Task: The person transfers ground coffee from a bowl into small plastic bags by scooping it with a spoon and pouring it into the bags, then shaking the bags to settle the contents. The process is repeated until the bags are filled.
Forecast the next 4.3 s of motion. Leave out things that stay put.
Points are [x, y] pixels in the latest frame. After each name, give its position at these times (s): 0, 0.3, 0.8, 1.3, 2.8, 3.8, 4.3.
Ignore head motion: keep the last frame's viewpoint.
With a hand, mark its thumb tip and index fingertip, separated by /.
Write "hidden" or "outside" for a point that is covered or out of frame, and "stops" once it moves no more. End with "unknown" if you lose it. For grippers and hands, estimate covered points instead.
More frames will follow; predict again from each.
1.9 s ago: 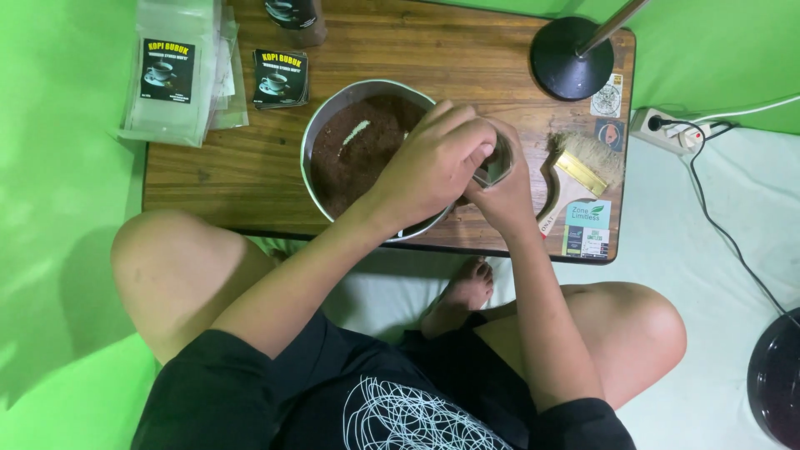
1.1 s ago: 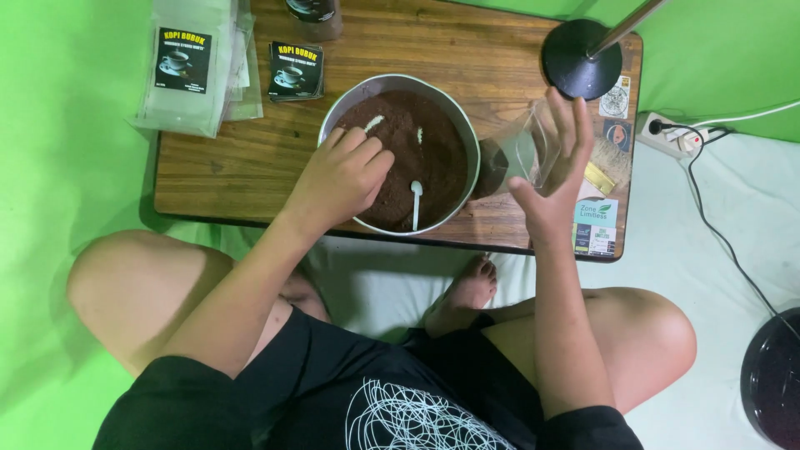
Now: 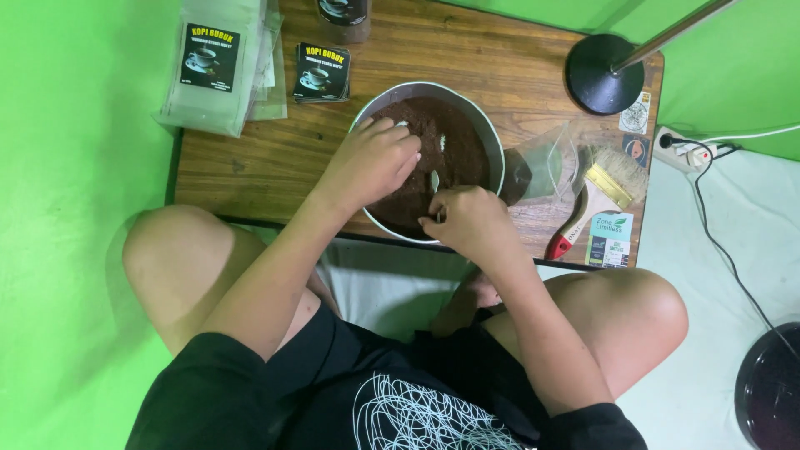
white measuring scoop: [416, 156] [413, 169] [407, 192] hidden [396, 127] [507, 132] [535, 146]
small white plastic spoon: [435, 188] [434, 154] [432, 155] [434, 148] [427, 202] stops
left hand: [418, 150]/[406, 155] [409, 125]/[405, 126] [408, 187]/[407, 196] [412, 135]/[404, 145] [394, 115]/[400, 119] [495, 115]/[502, 122] [512, 157]/[527, 164]
right hand: [425, 223]/[438, 216] [451, 173]/[448, 159] [438, 167]/[431, 160] [439, 151]/[429, 145] [432, 234]/[423, 193] [494, 182]/[546, 123] [506, 161]/[552, 118]

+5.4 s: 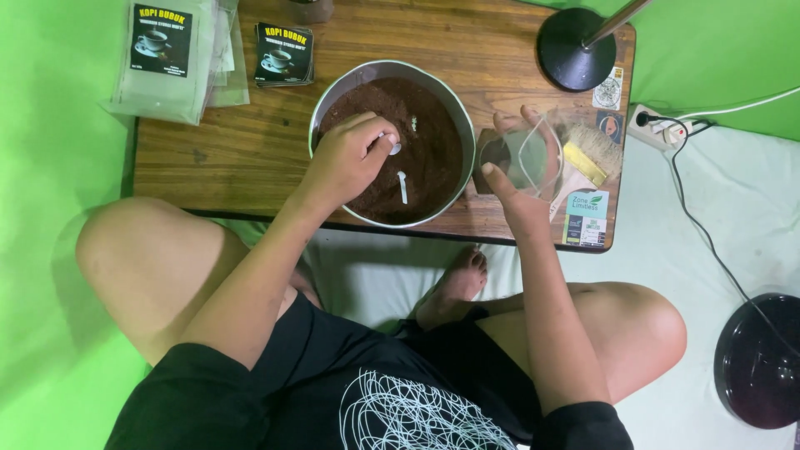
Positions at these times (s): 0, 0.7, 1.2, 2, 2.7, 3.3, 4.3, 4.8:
white measuring scoop: [391, 145] [392, 141] [393, 145] [388, 143] [398, 148] [390, 187] [387, 173] [386, 167]
small white plastic spoon: [402, 188] [402, 188] [402, 188] [402, 188] [409, 186] [411, 177] [426, 162] [422, 158]
left hand: [392, 137]/[397, 143] [390, 133]/[398, 140] [392, 136]/[398, 143] [393, 139]/[392, 139] [398, 147]/[397, 147] [389, 171]/[386, 179] [381, 175]/[369, 186] [390, 147]/[384, 161]
right hand: [482, 167]/[530, 109] [467, 177]/[554, 101] [477, 167]/[562, 97] [538, 203]/[623, 141] [409, 200]/[406, 192] [412, 175]/[413, 175] [422, 172]/[427, 169] [422, 150]/[423, 148]

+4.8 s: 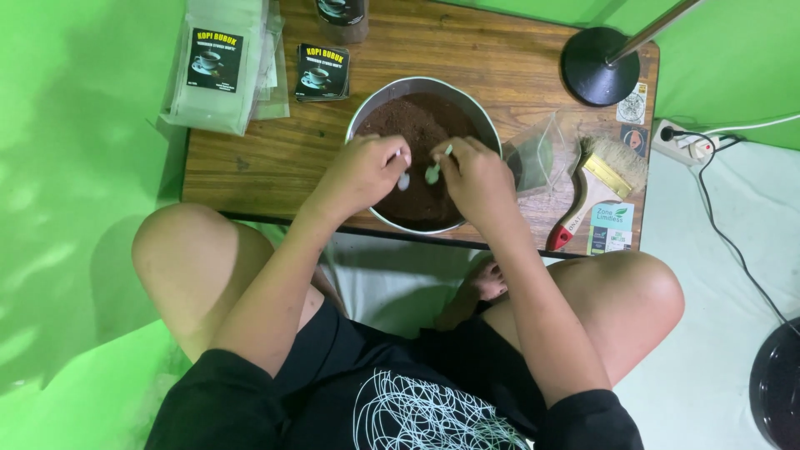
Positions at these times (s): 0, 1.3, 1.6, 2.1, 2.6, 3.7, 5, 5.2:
white measuring scoop: [402, 175] [408, 168] [407, 159] [394, 141] [395, 134] hidden hidden hidden
small white plastic spoon: [438, 166] [440, 169] [439, 169] [433, 176] [419, 206] [411, 230] [406, 222] [405, 224]
open clear plastic coffee bag: [535, 157] [535, 157] [535, 157] [535, 157] [535, 157] [510, 157] stops
left hand: [406, 156]/[401, 169] [406, 159]/[408, 173] [401, 138]/[409, 148] [382, 119]/[394, 129] [383, 115]/[395, 124] [518, 151]/[526, 157] [395, 155]/[393, 159] [397, 156]/[392, 161]
right hand: [438, 159]/[439, 158] [436, 176]/[434, 169] [434, 170]/[428, 161] [436, 176]/[429, 173] [416, 207]/[418, 192] [477, 173]/[519, 110] [419, 218]/[411, 211] [416, 221]/[409, 217]

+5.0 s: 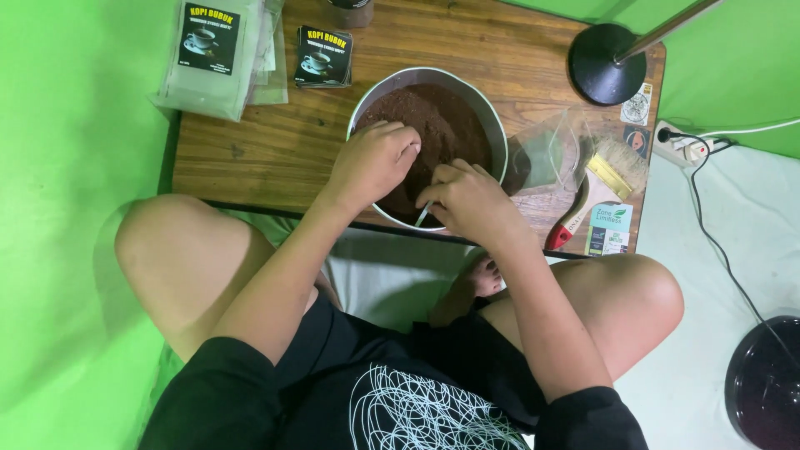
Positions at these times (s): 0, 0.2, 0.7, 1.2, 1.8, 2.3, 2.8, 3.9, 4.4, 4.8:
small white plastic spoon: [422, 215] [421, 217] [426, 173] [429, 161] [433, 146] [437, 135] hidden hidden [443, 162] [438, 148]
left hand: [414, 147]/[411, 151] [416, 148]/[410, 152] [416, 137]/[410, 141] [405, 134]/[413, 126] [417, 140]/[409, 147] [417, 134]/[409, 147] [416, 121]/[404, 134] [417, 142]/[406, 157] [400, 127]/[399, 135] [398, 122]/[399, 128]
right hand: [434, 211]/[426, 204] [431, 214]/[424, 209] [437, 179]/[433, 174] [440, 150]/[427, 140] [434, 146]/[430, 137] [444, 137]/[425, 124] [446, 135]/[426, 120] [445, 158]/[437, 149] [444, 169]/[439, 161] [443, 155]/[436, 148]

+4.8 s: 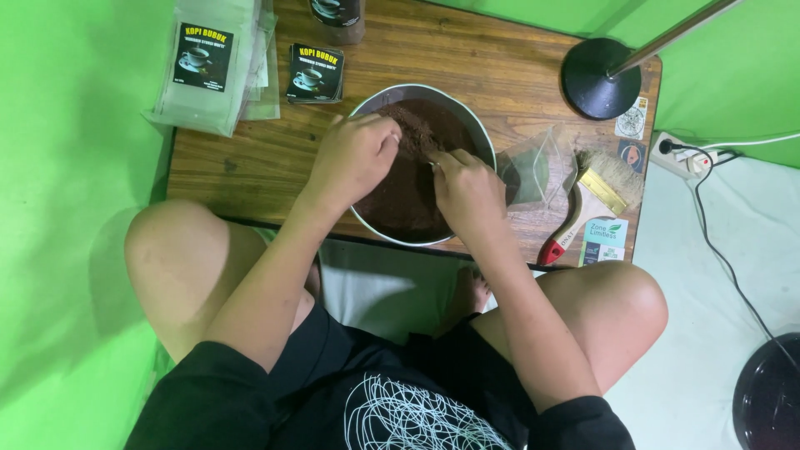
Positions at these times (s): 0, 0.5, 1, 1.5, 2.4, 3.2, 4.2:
white measuring scoop: hidden [405, 147] [403, 144] [402, 140] [407, 206] [409, 178] hidden
small white plastic spoon: [432, 164] [427, 155] [428, 154] [430, 153] [427, 204] [434, 167] hidden
left hand: [393, 138]/[395, 144] [399, 138]/[409, 143] [404, 151]/[405, 157] [389, 121]/[403, 128] [402, 191]/[400, 200] [404, 165]/[408, 165] [398, 152]/[388, 166]
right hand: [438, 170]/[432, 163] [432, 165]/[425, 154] [435, 175]/[434, 167] [440, 169]/[425, 158] [434, 202]/[432, 192] [438, 170]/[433, 165] [443, 176]/[440, 168]

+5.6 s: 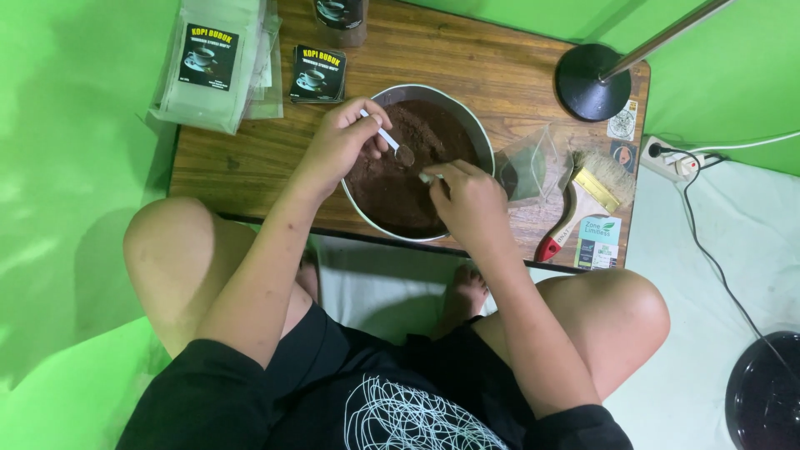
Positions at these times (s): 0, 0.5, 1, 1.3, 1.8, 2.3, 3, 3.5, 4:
white measuring scoop: [389, 139] [396, 142] [426, 127] [496, 136] [509, 143] [422, 154] [422, 162] stops
small white plastic spoon: [431, 177] [427, 209] [426, 220] stops
left hand: [379, 121]/[392, 126] [385, 123]/[397, 129] [407, 107]/[419, 111] [483, 113]/[493, 119] [489, 135]/[503, 143] [418, 145]/[425, 152] [418, 155]/[426, 159] stops
right hand: [434, 185]/[427, 179] [419, 222]/[421, 206] [507, 210]/[593, 124] [492, 176]/[533, 131] [492, 178]/[528, 131] [477, 198]/[547, 123] [505, 180]/[568, 123] [496, 182]/[553, 138] [494, 185]/[555, 129]

